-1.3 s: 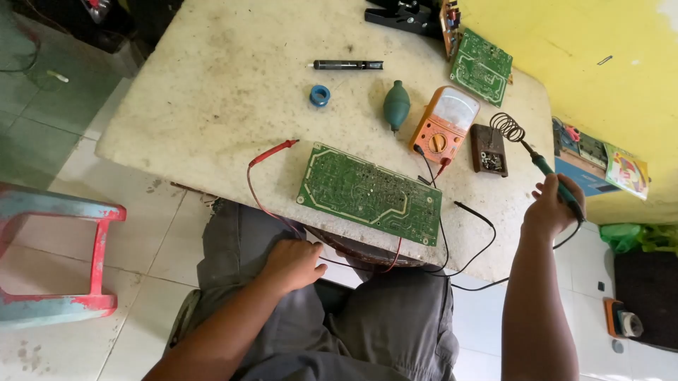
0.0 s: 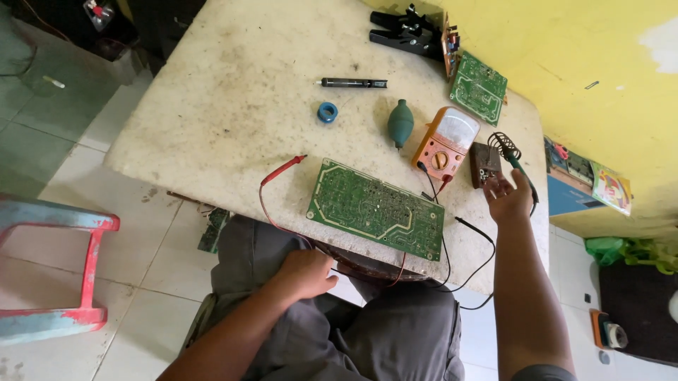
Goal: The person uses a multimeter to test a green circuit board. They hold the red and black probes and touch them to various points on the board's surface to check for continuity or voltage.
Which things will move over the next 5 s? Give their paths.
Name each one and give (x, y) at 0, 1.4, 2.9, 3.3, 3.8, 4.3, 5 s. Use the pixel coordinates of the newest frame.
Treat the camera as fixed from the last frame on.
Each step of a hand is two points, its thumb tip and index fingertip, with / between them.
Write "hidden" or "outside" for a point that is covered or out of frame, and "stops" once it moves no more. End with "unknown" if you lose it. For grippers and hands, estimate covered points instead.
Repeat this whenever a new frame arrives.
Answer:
red multimeter probe: (283, 168) (283, 168) (271, 168) (273, 179) (356, 196) (363, 205) (370, 196)
black multimeter probe: (471, 226) (471, 226) (472, 233) (473, 238) (466, 233) (469, 236) (448, 200)
left hand: (337, 279)/(323, 276) (305, 198)/(298, 196) (253, 173)/(262, 165) (249, 179)/(263, 177) (357, 191)/(361, 193) (373, 211)/(370, 198) (384, 196)/(383, 190)
right hand: (517, 171)/(512, 174) (478, 238)/(475, 228) (486, 239)/(482, 231) (487, 242)/(479, 238) (471, 235)/(473, 233) (481, 243)/(477, 240) (444, 206)/(453, 205)

